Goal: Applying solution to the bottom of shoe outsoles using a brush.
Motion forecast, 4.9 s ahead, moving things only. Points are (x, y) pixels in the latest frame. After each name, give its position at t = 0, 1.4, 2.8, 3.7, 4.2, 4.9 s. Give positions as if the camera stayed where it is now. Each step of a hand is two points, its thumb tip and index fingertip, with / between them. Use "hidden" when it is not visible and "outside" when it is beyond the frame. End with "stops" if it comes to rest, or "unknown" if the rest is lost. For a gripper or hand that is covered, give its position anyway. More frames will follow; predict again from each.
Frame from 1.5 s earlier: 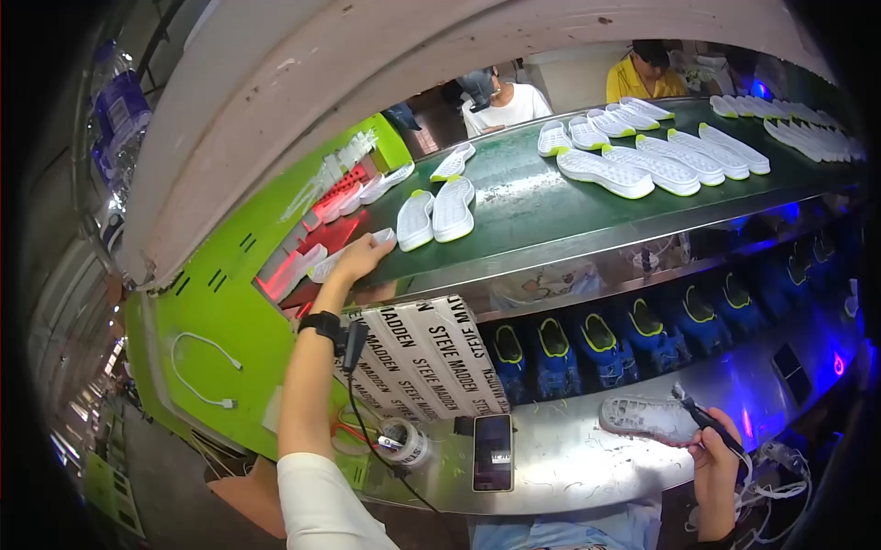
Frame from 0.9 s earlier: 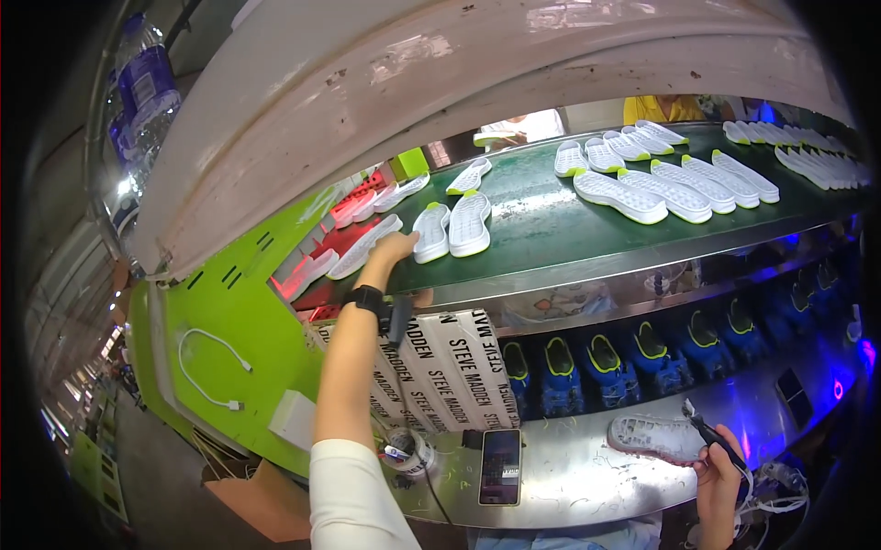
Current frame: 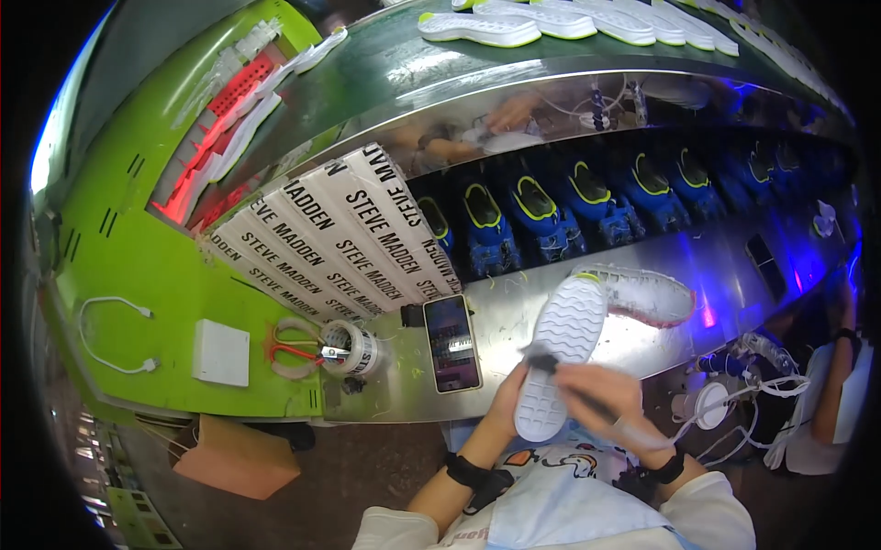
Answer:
black brush with feed tube: (571, 385) (549, 412) (716, 339) (681, 334) (723, 332) (578, 328)
white outsole with lime trim: (559, 355) (546, 334) (267, 115) (215, 120) stops
white outsole with lime trim: (479, 29) (479, 29) (479, 29) (479, 29) (432, 27) (544, 357)
left hand: (520, 354)/(561, 348) (511, 333)/(556, 313) (343, 196)/(389, 170) (394, 384)/(401, 374) (392, 18)/(382, 50) (514, 402)/(508, 402)
right hand: (570, 395)/(565, 377) (546, 423)/(536, 409) (767, 313)/(721, 333) (731, 316)/(697, 320) (724, 350)/(726, 317) (597, 347)/(583, 319)

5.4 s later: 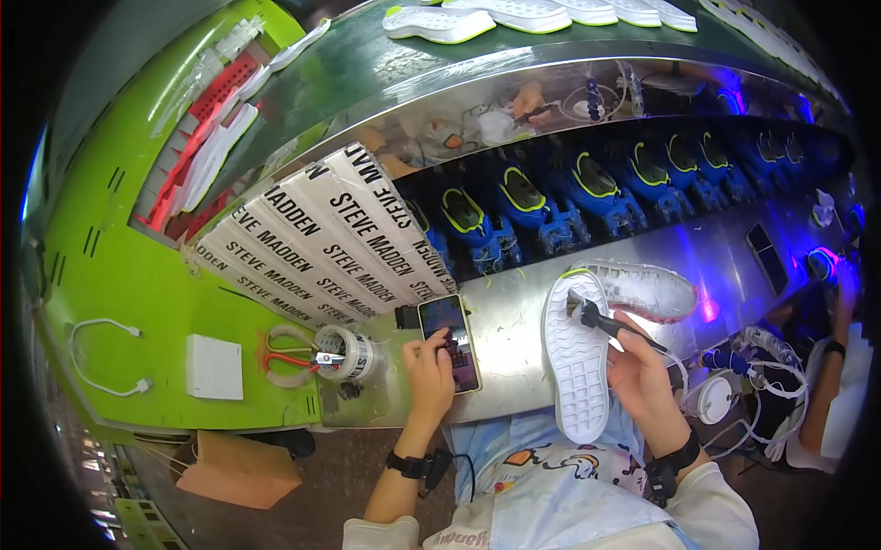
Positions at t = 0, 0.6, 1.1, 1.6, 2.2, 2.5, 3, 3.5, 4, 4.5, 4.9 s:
black brush with feed tube: (611, 326) (589, 340) (577, 420) (586, 380) (561, 422) (579, 416) (656, 360) (711, 355) (576, 319) (609, 345) (614, 347)
white outsole with lime trim: (578, 355) (543, 326) (594, 363) (536, 351) (524, 325) (575, 348) (563, 339) (194, 136) stops
white outsole with lime trim: (438, 23) (438, 23) (438, 23) (438, 23) (438, 23) (438, 23) (438, 23) (337, 30) (537, 369) (565, 382) (570, 386)
left hand: (446, 355)/(448, 338) (504, 340)/(546, 326) (566, 349)/(591, 355) (504, 346)/(554, 327) (493, 319)/(548, 299) (544, 324)/(585, 334) (538, 312)/(564, 319) (343, 31)/(339, 49) (493, 409)/(490, 403) (415, 345)/(414, 327) (429, 389)/(432, 379)
right hand: (625, 334)/(612, 315) (579, 380)/(571, 360) (584, 434)/(562, 427) (584, 394)/(572, 374) (548, 419)/(536, 417) (570, 439)/(556, 433) (657, 371)/(639, 367) (699, 377)/(709, 330) (592, 333)/(579, 307) (621, 355)/(609, 331) unknown

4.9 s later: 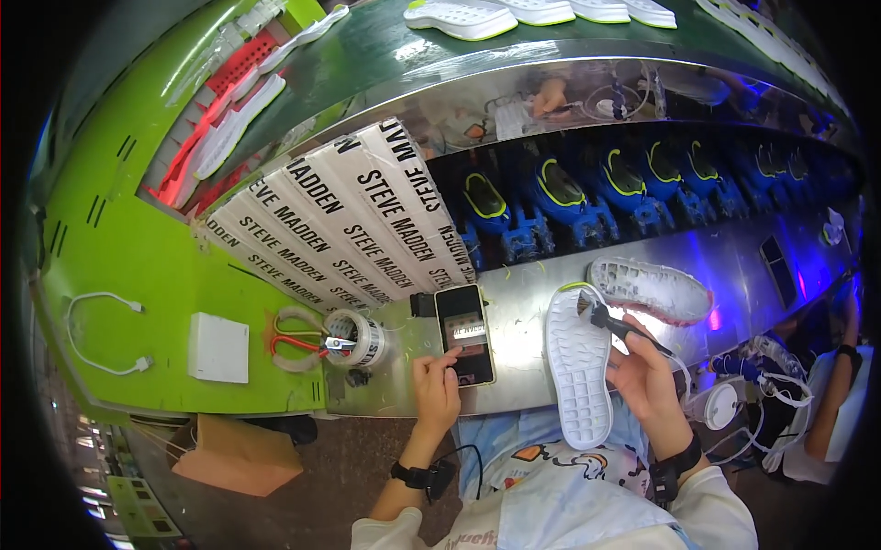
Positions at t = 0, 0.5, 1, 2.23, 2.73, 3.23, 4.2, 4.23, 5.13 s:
black brush with feed tube: (624, 328) (629, 331) (636, 325) (606, 412) (587, 379) (627, 383) (732, 300) (723, 294) (620, 332)
white outsole with lime trim: (585, 364) (591, 369) (600, 366) (570, 384) (579, 323) (601, 312) (235, 82) (206, 94) (206, 94)
white outsole with lime trim: (460, 18) (460, 18) (460, 18) (460, 18) (460, 18) (460, 18) (460, 18) (460, 18) (561, 327)
left hand: (451, 372)/(453, 362) (453, 367)/(453, 355) (445, 363)/(451, 346) (587, 358)/(592, 369) (523, 323)/(575, 304) (546, 293)/(592, 295) (350, 94)/(380, 87) (358, 56)/(380, 66) (542, 274)/(578, 286)

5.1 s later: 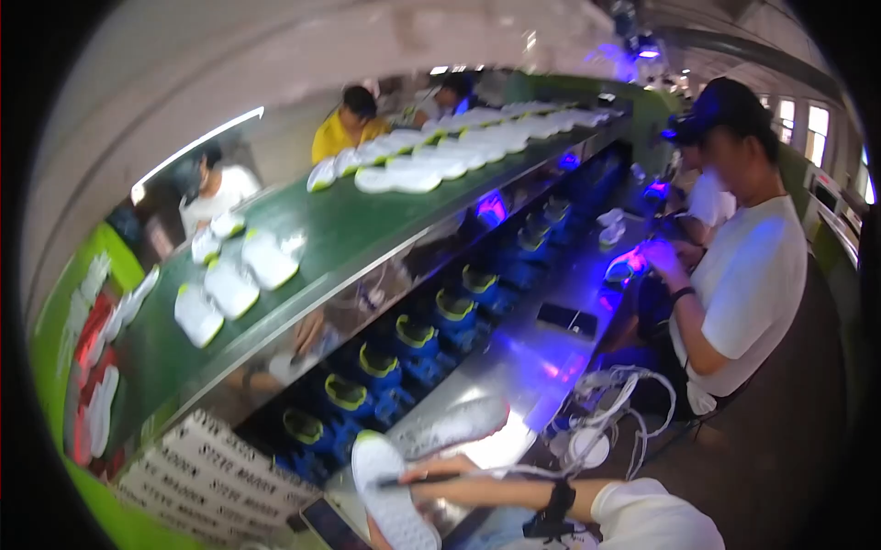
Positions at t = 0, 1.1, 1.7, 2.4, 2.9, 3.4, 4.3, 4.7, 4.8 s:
black brush with feed tube: (424, 478) (413, 465) (445, 500) (466, 462) (475, 443) (490, 421) (460, 450) (469, 445) (468, 446)
white outsole with lime trim: (391, 495) (398, 486) (388, 464) (387, 452) (296, 436) (105, 401) stops
white outsole with lime trim: (198, 315) (198, 315) (198, 315) (198, 315) (198, 315) (167, 320) (452, 488) stops
left hand: (356, 467)/(385, 463) (371, 492)/(394, 464) (361, 464)/(403, 446) (362, 460)/(398, 443) (247, 460)/(292, 412) (166, 327)/(160, 338) (362, 549)/(351, 536) outside outside/(353, 546)
right hand: (419, 502)/(406, 496) (417, 496)/(403, 487) (441, 519)/(432, 523) (461, 465)/(452, 470) (499, 406)/(482, 433) (502, 434)/(483, 401) (474, 452)/(460, 441) stops

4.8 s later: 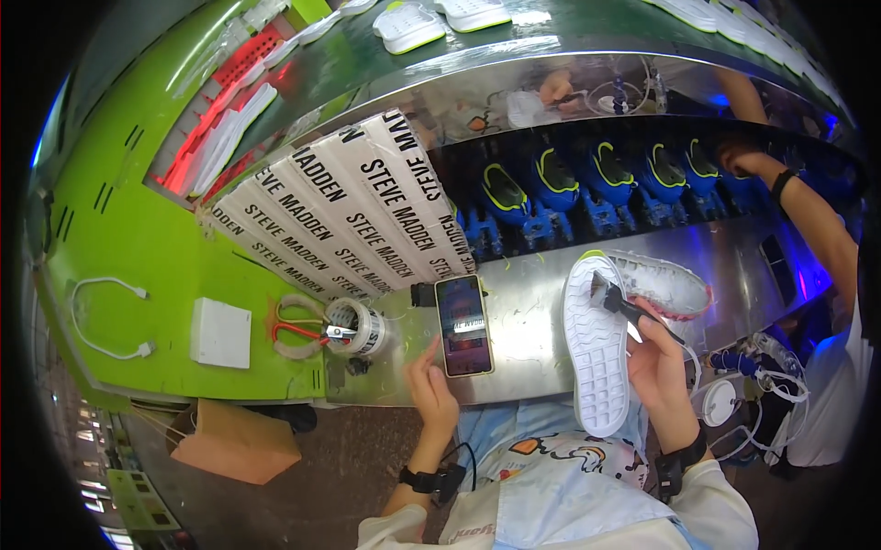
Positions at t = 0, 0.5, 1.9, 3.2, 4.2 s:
black brush with feed tube: (635, 312) (609, 360) (596, 362) (735, 306) (674, 394)
white outsole with lime trim: (597, 342) (565, 315) (572, 304) (249, 92) (223, 115)
white outsole with lime trim: (409, 26) (409, 26) (409, 26) (409, 26) (529, 313)
left hand: (445, 366)/(450, 349) (523, 321)/(566, 308) (526, 300)/(577, 283) (343, 121)/(390, 100) (476, 340)/(528, 306)
right hand: (646, 321)/(634, 299) (600, 363)/(597, 339) (579, 390)/(569, 376) (743, 331)/(740, 309) (692, 398)/(684, 364)

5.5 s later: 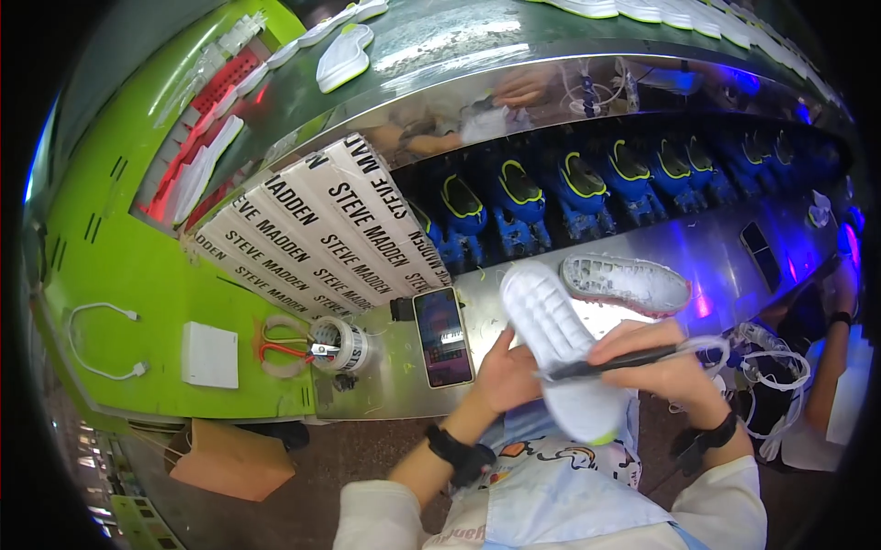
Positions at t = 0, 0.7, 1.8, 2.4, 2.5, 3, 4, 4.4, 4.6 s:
black brush with feed tube: (613, 362) (569, 383) (721, 316) (678, 312) (677, 318) (709, 322) (616, 349) (597, 401) (607, 418)
white outsole with lime trim: (562, 352) (532, 313) (275, 129) (218, 135) stops
white outsole with lime trim: (344, 56) (344, 56) (344, 56) (344, 56) (344, 56) (327, 61) (561, 344) (573, 321) (603, 364)
left hand: (522, 342)/(560, 334) (502, 307)/(551, 290) (345, 207)/(380, 165) (453, 375)/(446, 353) (419, 370)/(411, 351) (310, 57)/(303, 82) (519, 341)/(565, 335) (534, 306)/(579, 308) (582, 329)/(606, 342)
right hand: (604, 389)/(589, 371) (557, 396)/(542, 383) (734, 345)/(719, 319) (706, 311)/(685, 297) (722, 306)/(689, 303) (710, 334)/(705, 301) (597, 383)/(591, 363) (591, 411)/(573, 399) (604, 427)/(586, 417)

